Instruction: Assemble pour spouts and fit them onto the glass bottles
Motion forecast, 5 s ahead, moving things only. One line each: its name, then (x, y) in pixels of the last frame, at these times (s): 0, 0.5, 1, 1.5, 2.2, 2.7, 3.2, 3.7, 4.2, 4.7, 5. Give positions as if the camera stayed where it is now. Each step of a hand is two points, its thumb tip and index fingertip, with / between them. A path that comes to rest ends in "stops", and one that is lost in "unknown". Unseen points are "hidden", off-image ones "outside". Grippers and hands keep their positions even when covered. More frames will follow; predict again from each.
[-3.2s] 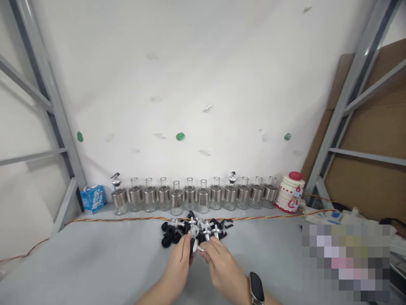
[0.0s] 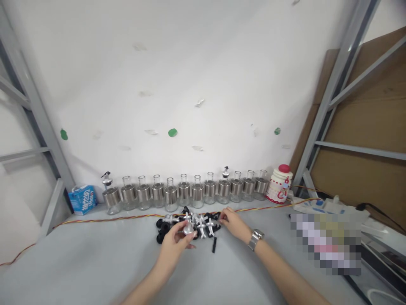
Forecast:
silver pour spout with black lever: (188, 228) (187, 234) (194, 243) (193, 246) (187, 246) (188, 246) (189, 245) (188, 242) (190, 239) (192, 244) (192, 245)
small black spout cap: hidden hidden hidden hidden hidden hidden hidden (225, 214) (210, 216) (196, 233) (197, 231)
left hand: (195, 232)/(189, 223) (195, 236)/(192, 230) (201, 247)/(201, 238) (200, 244)/(201, 252) (196, 246)/(191, 244) (195, 244)/(191, 246) (194, 242)/(191, 244) (192, 242)/(190, 242) (193, 239)/(194, 236) (198, 248)/(200, 244) (198, 250)/(200, 245)
right hand: (222, 220)/(221, 220) (209, 221)/(214, 224) (205, 234)/(207, 231) (208, 220)/(211, 221) (225, 214)/(224, 211) (227, 217)/(226, 216) (228, 215)/(226, 214) (226, 216)/(227, 217) (210, 214)/(212, 218) (197, 232)/(201, 229) (197, 230)/(201, 227)

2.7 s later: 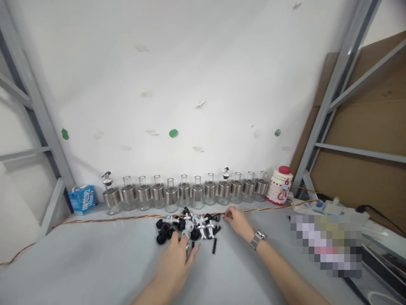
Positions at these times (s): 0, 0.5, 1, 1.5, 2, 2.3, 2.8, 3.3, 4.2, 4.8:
silver pour spout with black lever: (188, 247) (189, 246) (188, 243) (190, 240) (192, 245) (192, 245) (194, 248) (185, 238) (185, 241) (185, 241)
small black spout cap: hidden hidden (225, 215) (211, 216) (197, 233) (197, 232) (196, 238) hidden hidden hidden
left hand: (195, 244)/(191, 246) (194, 243)/(191, 244) (193, 243)/(190, 242) (193, 240)/(194, 237) (198, 249)/(200, 244) (198, 250)/(200, 245) (201, 252)/(201, 245) (191, 234)/(184, 245) (193, 236)/(186, 247) (193, 237)/(188, 248)
right hand: (227, 218)/(226, 217) (228, 216)/(226, 215) (226, 217)/(227, 218) (210, 215)/(213, 218) (197, 232)/(201, 230) (197, 231)/(201, 228) (197, 234)/(200, 229) (217, 237)/(219, 234) (215, 241)/(214, 240) (215, 240)/(214, 240)

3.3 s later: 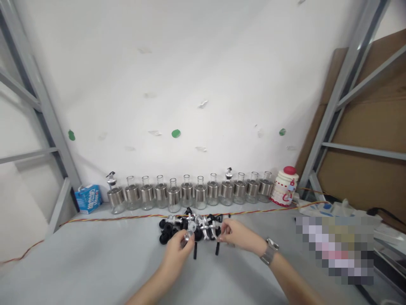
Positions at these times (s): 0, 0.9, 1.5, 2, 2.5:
right hand: (220, 238)/(222, 235) (218, 241)/(217, 240) stops

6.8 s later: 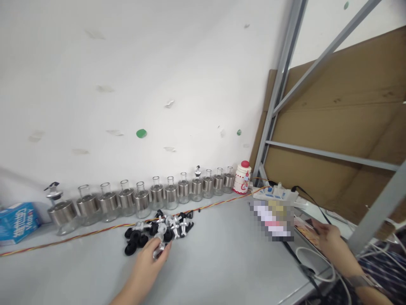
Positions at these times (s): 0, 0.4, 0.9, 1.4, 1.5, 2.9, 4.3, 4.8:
left hand: (170, 244)/(164, 253) (169, 242)/(163, 251) (171, 244)/(167, 248) (175, 244)/(169, 255) (172, 242)/(169, 254) (176, 247)/(170, 260) (176, 247)/(170, 259) (176, 247)/(172, 257)

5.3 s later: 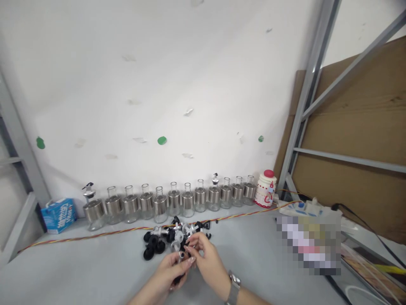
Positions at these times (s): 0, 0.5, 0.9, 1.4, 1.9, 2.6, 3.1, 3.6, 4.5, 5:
black spout stopper: (176, 280) (176, 279) (177, 281) (176, 280) (175, 271) hidden hidden hidden hidden hidden
small black spout cap: (186, 247) (185, 246) (187, 244) hidden hidden (190, 248) (188, 250) (186, 247) (188, 255) (189, 255)
left hand: (192, 258)/(185, 269) (190, 257)/(189, 265) (193, 258)/(188, 270) (194, 264)/(191, 269) (191, 264)/(184, 249) (188, 260)/(192, 255) (185, 258)/(187, 256) (184, 259)/(191, 257) (187, 264)/(189, 258) (187, 268)/(188, 255)
right hand: (189, 248)/(188, 243) (189, 245)/(190, 239) (189, 241)/(190, 240) (186, 247)/(197, 261) (195, 238)/(197, 253) (191, 239)/(194, 256) (189, 241)/(192, 256) (188, 245)/(193, 262) (189, 250)/(195, 268) (190, 250)/(192, 271)

